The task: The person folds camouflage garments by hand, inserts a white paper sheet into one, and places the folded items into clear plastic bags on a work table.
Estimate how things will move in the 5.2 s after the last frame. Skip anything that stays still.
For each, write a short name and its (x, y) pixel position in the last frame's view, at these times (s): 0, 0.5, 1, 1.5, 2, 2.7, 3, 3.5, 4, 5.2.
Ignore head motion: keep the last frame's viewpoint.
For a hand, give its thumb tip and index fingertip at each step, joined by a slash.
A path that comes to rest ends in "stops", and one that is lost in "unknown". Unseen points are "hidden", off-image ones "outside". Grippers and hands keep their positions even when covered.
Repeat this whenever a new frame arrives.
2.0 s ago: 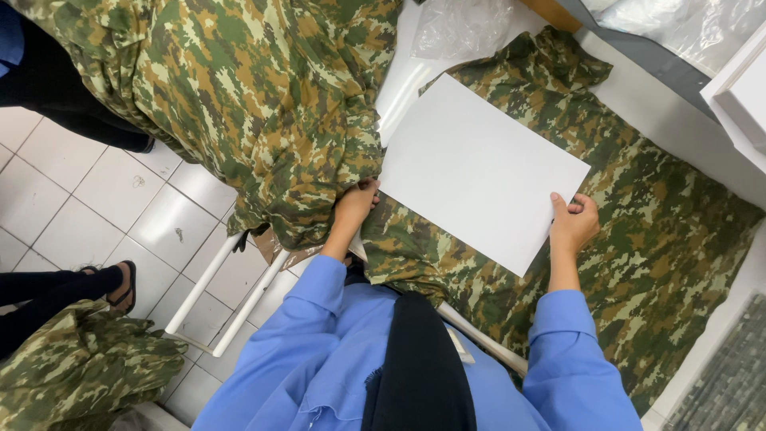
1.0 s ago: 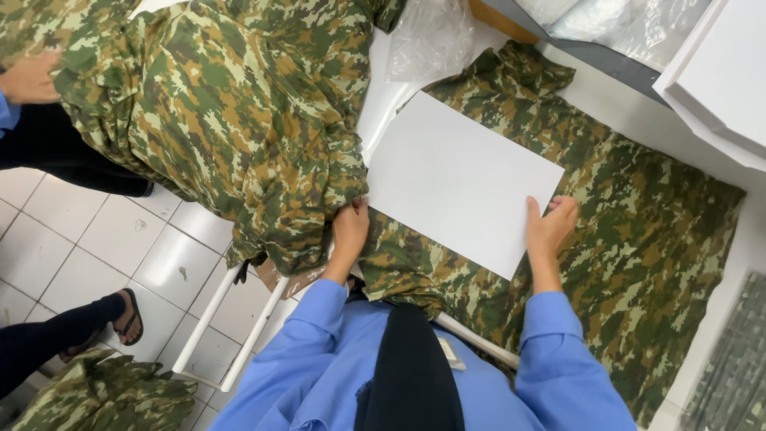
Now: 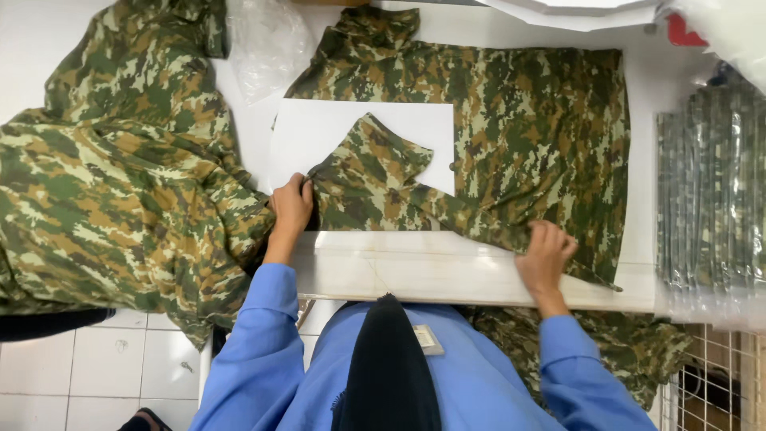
camouflage T-shirt: (469, 150) (471, 149) (475, 139) (463, 143) (472, 140) (469, 140) (460, 136) (469, 147) (464, 143) (465, 156)
left hand: (310, 184)/(305, 187) (316, 184)/(311, 189) (318, 180)/(311, 181) (384, 143)/(369, 126) (382, 126)/(377, 117) (373, 124)/(366, 112) (359, 108)/(352, 100) outside/(343, 6) outside (339, 2)/(331, 3)
right hand: (531, 243)/(529, 225) (528, 234)/(522, 204) (493, 278)/(488, 276) (623, 196)/(622, 180) (641, 186)/(651, 179) (641, 176)/(661, 168) (603, 156)/(607, 154) (594, 19)/(619, 9) (586, 43)/(610, 26) (584, 42)/(601, 35)

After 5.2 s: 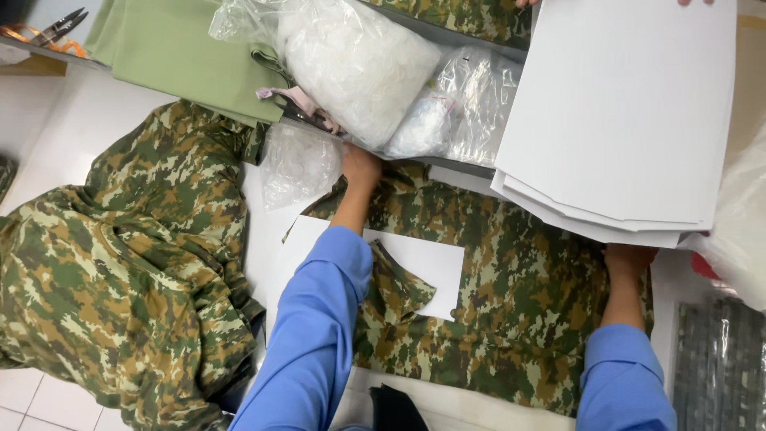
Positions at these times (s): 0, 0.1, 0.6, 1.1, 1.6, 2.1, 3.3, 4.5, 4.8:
camouflage T-shirt: (476, 293) (475, 289) (468, 322) (446, 322) (452, 319) (468, 310) (467, 321) (452, 315) (458, 315)
left hand: (372, 155)/(366, 150) (369, 155)/(364, 154) (315, 335)/(316, 336) (301, 303)/(299, 303) (296, 288)/(297, 290) (297, 287)/(296, 286) (295, 294)/(294, 294) (286, 304)/(269, 294) (288, 302)/(272, 297)
right hand: (611, 231)/(630, 227) (614, 235)/(628, 232) (529, 326)/(527, 315) (305, 319)/(302, 308) (302, 317)/(300, 302) (286, 154)/(291, 152) (292, 160)/(292, 154) (280, 289)/(282, 287) (293, 286)/(296, 293)

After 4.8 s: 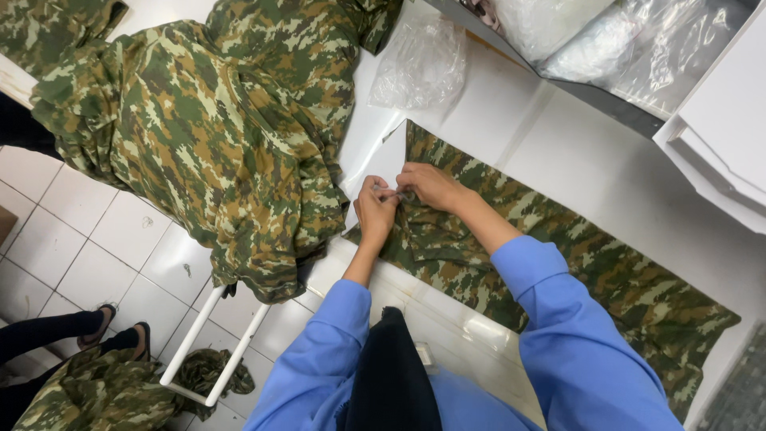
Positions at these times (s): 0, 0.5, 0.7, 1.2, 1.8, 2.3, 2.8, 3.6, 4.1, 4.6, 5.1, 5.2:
camouflage T-shirt: (551, 263) (550, 279) (550, 279) (538, 277) (545, 275) (585, 314) (495, 254) (473, 243) (437, 269) (442, 261) (443, 255) (445, 252)
white paper insert sheet: (388, 162) (388, 162) (388, 162) (388, 162) (388, 162) (388, 162) (388, 162) (460, 147) (471, 181) hidden hidden hidden
small white plastic clip: (390, 193) (427, 212) (444, 221) (489, 245) (489, 245) (489, 245) hidden hidden hidden hidden hidden hidden
left hand: (397, 198)/(385, 189) (444, 199)/(445, 179) (449, 213)/(448, 181) (509, 283)/(513, 267) (525, 266)/(530, 261) (555, 292)/(572, 296) (388, 238)/(382, 216) (391, 197)/(387, 190) (408, 205)/(405, 192) (421, 173)/(415, 170) (423, 168)/(416, 168) (424, 165)/(417, 167)
right hand: (404, 185)/(405, 192) (595, 282)/(610, 269) (631, 333)/(660, 326) (680, 382)/(700, 378) (718, 378)/(737, 393) outside (438, 226)/(469, 203) (569, 273)/(574, 271) (519, 234)/(526, 233) (530, 201)/(535, 209) (526, 211)/(533, 214) (529, 209)/(538, 212)

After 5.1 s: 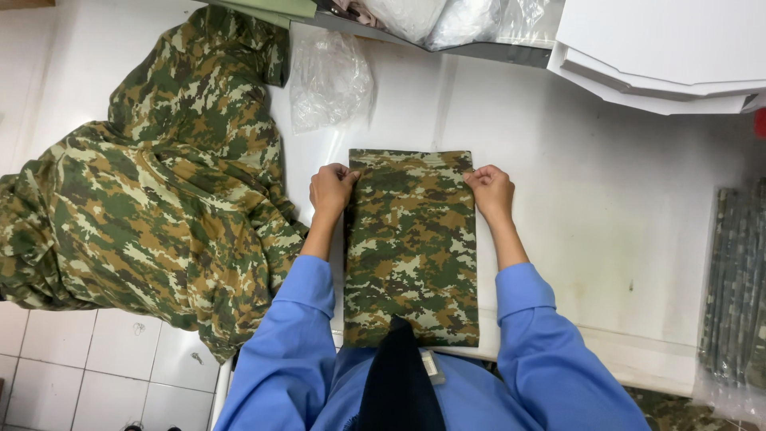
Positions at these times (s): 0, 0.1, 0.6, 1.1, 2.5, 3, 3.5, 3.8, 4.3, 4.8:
camouflage T-shirt: (410, 247) (411, 244) (411, 245) (413, 252) (430, 197) (477, 210) (466, 224) stops
white paper insert sheet: hidden hidden hidden (411, 166) (512, 254) (462, 303) (448, 306) stops
left hand: (357, 175)/(350, 178) (356, 172)/(350, 177) (359, 173)/(359, 162) (355, 184)/(354, 187) (564, 204)/(572, 196) (507, 293)/(513, 251) (493, 305)/(489, 261) (491, 301)/(479, 261) (474, 287)/(467, 258) (457, 280)/(455, 256)
right hand: (466, 176)/(474, 177) (467, 173)/(477, 173) (461, 176)/(460, 161) (479, 182)/(478, 182) (488, 293)/(492, 292) (543, 280)/(545, 254) outside/(740, 200) outside outside outside

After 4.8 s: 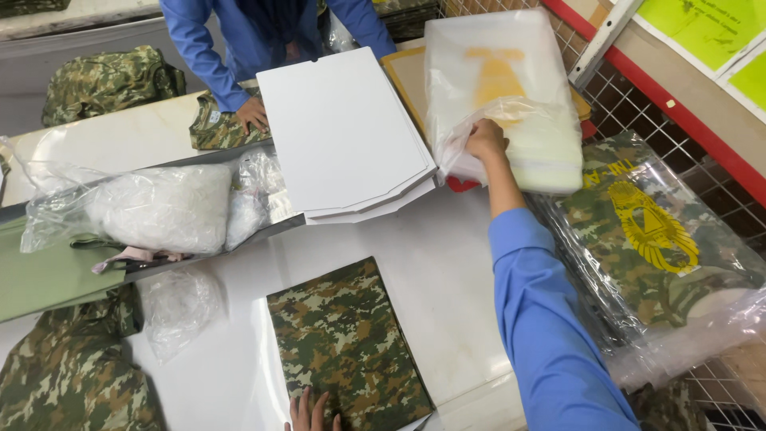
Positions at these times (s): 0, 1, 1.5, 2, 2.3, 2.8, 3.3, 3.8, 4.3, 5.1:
clear plastic bag with yellow emblem: (500, 96) (466, 211) (313, 353) (333, 379) (312, 388) (295, 387) (309, 377) (303, 368) (293, 357) (250, 253)
left hand: (341, 413)/(330, 392) (357, 394)/(343, 358) outside (311, 430)/outside outside (274, 424)/(269, 430) outside outside (277, 416)/(261, 397) (240, 296)/(232, 283)
right hand: (464, 139)/(466, 139) (434, 261)/(430, 268) outside outside (304, 388)/(304, 390) outside outside/(306, 425) (327, 421)/(333, 389) (337, 379)/(344, 351) (276, 273)/(282, 251)

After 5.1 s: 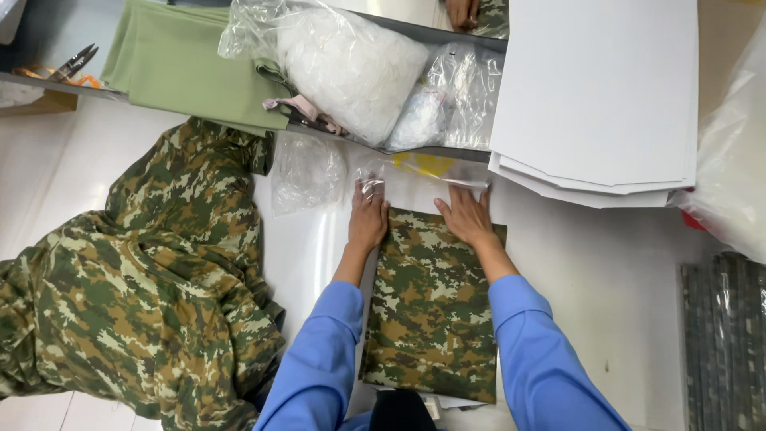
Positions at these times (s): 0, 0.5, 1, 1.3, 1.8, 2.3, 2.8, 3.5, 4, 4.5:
camouflage T-shirt: (433, 305) (433, 305) (433, 305) (433, 305) (433, 305) (433, 305) (433, 305) (463, 332) (455, 334) (441, 337)
white paper insert sheet: (449, 401) (449, 401) (449, 401) (449, 401) (449, 401) (449, 401) (449, 401) outside outside outside
clear plastic bag with yellow emblem: (423, 168) (444, 207) (492, 218) (492, 218) (492, 218) (492, 218) (492, 218) (472, 216) (481, 212) (474, 220)
stack of white paper sheets: (596, 96) (596, 96) (604, 97) (624, 70) (620, 80) (619, 99) (620, 147) stops
left hand: (388, 204)/(384, 186) (436, 308)/(429, 274) (504, 255)/(501, 228) (569, 126)/(535, 94) (565, 138)/(535, 106) (573, 151)/(540, 113) (589, 189)/(597, 149) (511, 265)/(510, 245) (522, 250)/(518, 250) (509, 295)/(506, 294)
right hand: (436, 202)/(448, 180) (480, 270)/(479, 249) (638, 199)/(624, 215) (716, 193)/(656, 185) (676, 173)/(651, 179) (685, 179)/(650, 183) (608, 262)/(604, 260) (521, 296)/(533, 292) (516, 293)/(507, 281) (504, 287)/(512, 282)

